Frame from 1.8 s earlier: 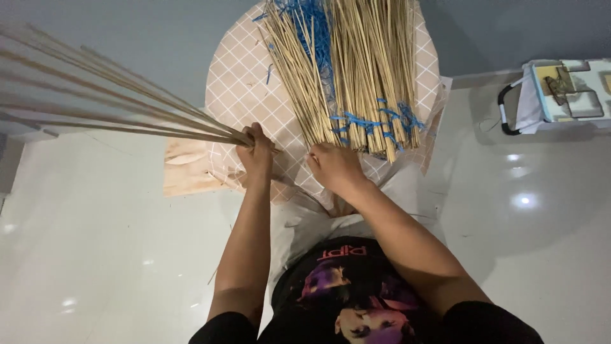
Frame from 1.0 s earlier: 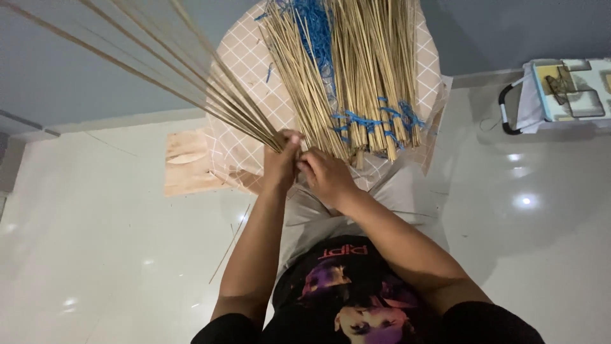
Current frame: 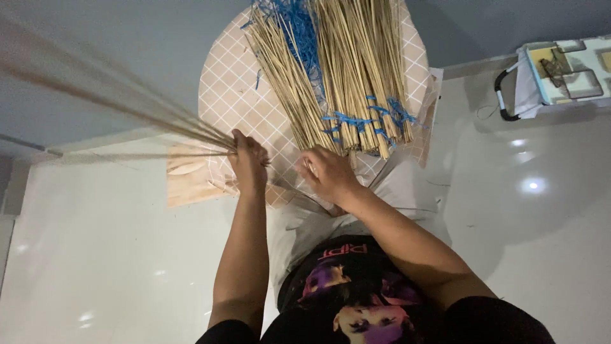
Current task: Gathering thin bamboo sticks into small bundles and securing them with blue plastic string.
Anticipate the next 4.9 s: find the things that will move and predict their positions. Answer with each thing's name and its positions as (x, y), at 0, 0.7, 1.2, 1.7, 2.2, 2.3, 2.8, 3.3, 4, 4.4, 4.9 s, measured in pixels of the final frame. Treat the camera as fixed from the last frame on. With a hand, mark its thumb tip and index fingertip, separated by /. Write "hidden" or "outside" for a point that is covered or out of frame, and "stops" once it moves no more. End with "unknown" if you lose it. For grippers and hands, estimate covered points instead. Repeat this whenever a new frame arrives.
bundle of thin bamboo sticks: (134, 110) (146, 161) (151, 195) (141, 167) (144, 196) (154, 155) (268, 105) (240, 240) (259, 218) (253, 205) (284, 198)
piece of blue plastic string: hidden hidden hidden hidden hidden hidden hidden hidden hidden (332, 33) (322, 156)
left hand: (230, 129)/(251, 147) (237, 161)/(265, 181) (232, 168)/(259, 181) (238, 167)/(267, 185) (243, 162)/(269, 184) (260, 162)/(278, 188) (300, 175)/(277, 159) (311, 198)/(309, 201) (283, 189)/(285, 205) (281, 181)/(283, 196) (322, 169)/(325, 128)
right hand: (301, 165)/(303, 160) (294, 201)/(296, 197) (317, 159)/(308, 146) (299, 196)/(307, 206) (300, 170)/(299, 153) (307, 187)/(316, 213) (326, 185)/(325, 199) (328, 190)/(316, 179) (335, 30)/(334, 33) (326, 29)/(322, 27) (334, 163)/(332, 144)

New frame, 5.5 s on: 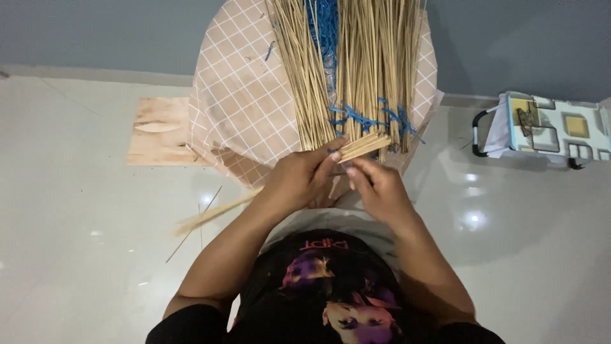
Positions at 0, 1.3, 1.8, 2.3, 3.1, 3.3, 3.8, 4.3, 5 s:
bundle of thin bamboo sticks: (282, 183) (298, 194) (273, 203) (250, 203) (231, 195) (210, 149) (292, 85) (315, 101) (314, 114)
piece of blue plastic string: (342, 161) (344, 174) (365, 193) (332, 177) (349, 200) (354, 208) (361, 201) (354, 183) (327, 163)
left hand: (335, 160)/(343, 142) (342, 172)/(347, 189) (346, 199)/(340, 203) (322, 185)/(327, 172) (325, 193)/(326, 190) (339, 205)/(342, 192) (361, 201)/(372, 192) (339, 176)/(345, 163) (322, 167)/(323, 161)
right hand: (351, 172)/(347, 165) (355, 186)/(347, 182) (398, 181)/(384, 183) (348, 201)/(337, 196) (326, 199)/(331, 198) (333, 207)/(332, 211) (357, 193)/(348, 201) (341, 174)/(341, 174) (333, 164)/(333, 158)

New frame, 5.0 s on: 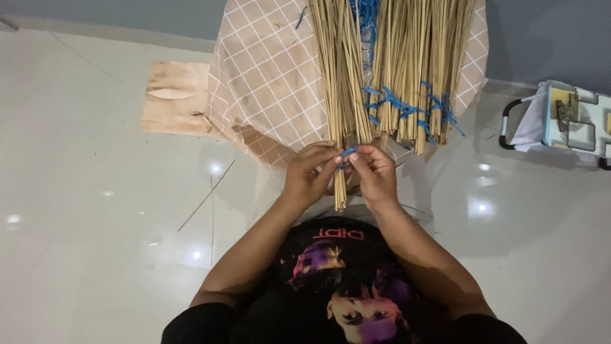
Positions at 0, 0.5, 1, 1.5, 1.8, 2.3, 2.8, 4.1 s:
bundle of thin bamboo sticks: (336, 100) (337, 106) (335, 113) (335, 112) (333, 109) (334, 109) (331, 97) (224, 23)
piece of blue plastic string: (346, 155) (345, 157) (341, 168) (336, 167) (337, 168) (343, 167) (346, 168) hidden
left hand: (341, 160)/(342, 154) (339, 163)/(338, 159) (338, 179)/(341, 163) (335, 174)/(344, 161) (337, 174)/(342, 168) (316, 164)/(319, 168) (315, 138)/(344, 160) (311, 125)/(305, 125)
right hand: (351, 155)/(351, 149) (347, 161)/(345, 156) (350, 176)/(341, 171) (350, 168)/(345, 163) (348, 167)/(342, 162) (374, 165)/(369, 167) (376, 160)/(369, 161) (366, 181)/(372, 158)

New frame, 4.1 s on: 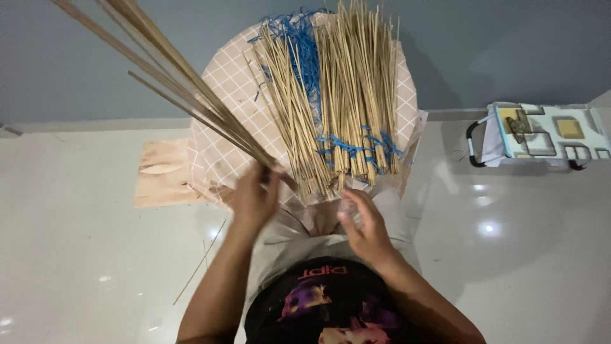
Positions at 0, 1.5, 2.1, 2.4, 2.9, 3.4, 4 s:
bundle of thin bamboo sticks: (200, 100) (401, 96) stops
bundle of thin bamboo sticks: hidden hidden (284, 119) (281, 124) (266, 126) (232, 123) (307, 134)
left hand: (282, 171)/(277, 171) (285, 179)/(285, 177) (291, 143)/(285, 147) (295, 137)/(285, 147) (268, 133)/(276, 134) (238, 159)/(248, 164) (302, 190)/(311, 202)
right hand: (339, 212)/(341, 191) (429, 148)/(426, 143) (399, 198)/(388, 202) (392, 198)/(383, 203) (389, 201)/(381, 205) (437, 205)/(435, 213) (340, 170)/(327, 175)

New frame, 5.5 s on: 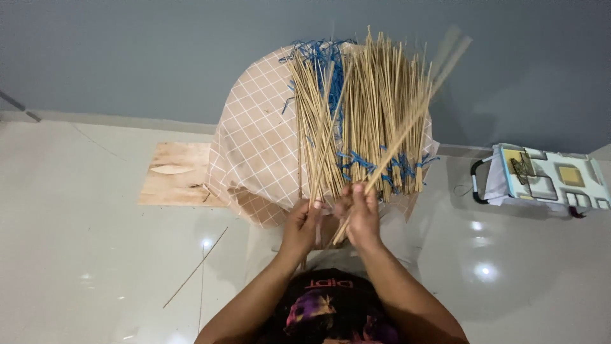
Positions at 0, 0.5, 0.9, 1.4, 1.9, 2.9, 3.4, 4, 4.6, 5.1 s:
bundle of thin bamboo sticks: (391, 153) (395, 154) (380, 154) (418, 152) (345, 152) (235, 105) (210, 99) (306, 108) (293, 114) (286, 111)
left hand: (318, 202)/(327, 212) (330, 211)/(335, 223) (334, 215)/(332, 231) (312, 202)/(320, 195) (333, 226)/(317, 183) (264, 148)/(262, 167) (255, 149)/(259, 170) (328, 179)/(319, 177) (317, 182)/(315, 179) (303, 170)/(307, 175)
right hand: (359, 183)/(353, 184) (342, 188)/(338, 192) (335, 196)/(330, 194) (368, 182)/(356, 184) (325, 198)/(329, 204) (317, 174)/(317, 172) (319, 143)/(328, 147) (319, 154)/(318, 161) (318, 161)/(315, 168) (324, 155)/(321, 166)

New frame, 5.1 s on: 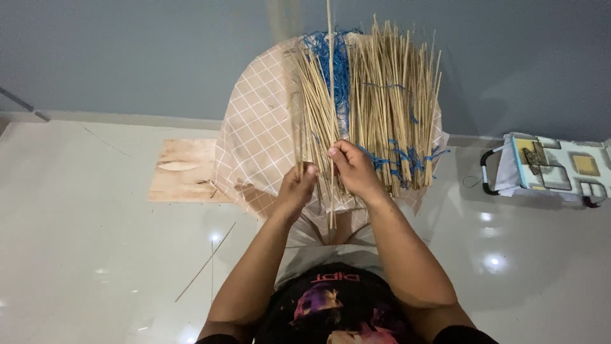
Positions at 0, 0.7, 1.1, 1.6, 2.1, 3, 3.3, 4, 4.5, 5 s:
bundle of thin bamboo sticks: (294, 105) (249, 99) (262, 94) (254, 102) (266, 102) (245, 110) (260, 112) (239, 99) (219, 102) (168, 100)
left hand: (313, 165)/(317, 169) (281, 150)/(283, 166) (280, 145)/(280, 168) (295, 150)/(292, 168) (311, 160)/(310, 163) (298, 159)/(306, 163) (298, 164)/(297, 161) (278, 148)/(282, 163) (290, 161)/(289, 175) (268, 135)/(274, 127)
right hand: (333, 150)/(330, 161) (322, 165)/(327, 168) (310, 176)/(319, 174) (332, 174)/(329, 178) (313, 175)/(313, 179) (311, 177)/(309, 178) (306, 181)/(304, 182) (308, 190)/(318, 188) (323, 204)/(324, 206) (331, 185)/(338, 192)

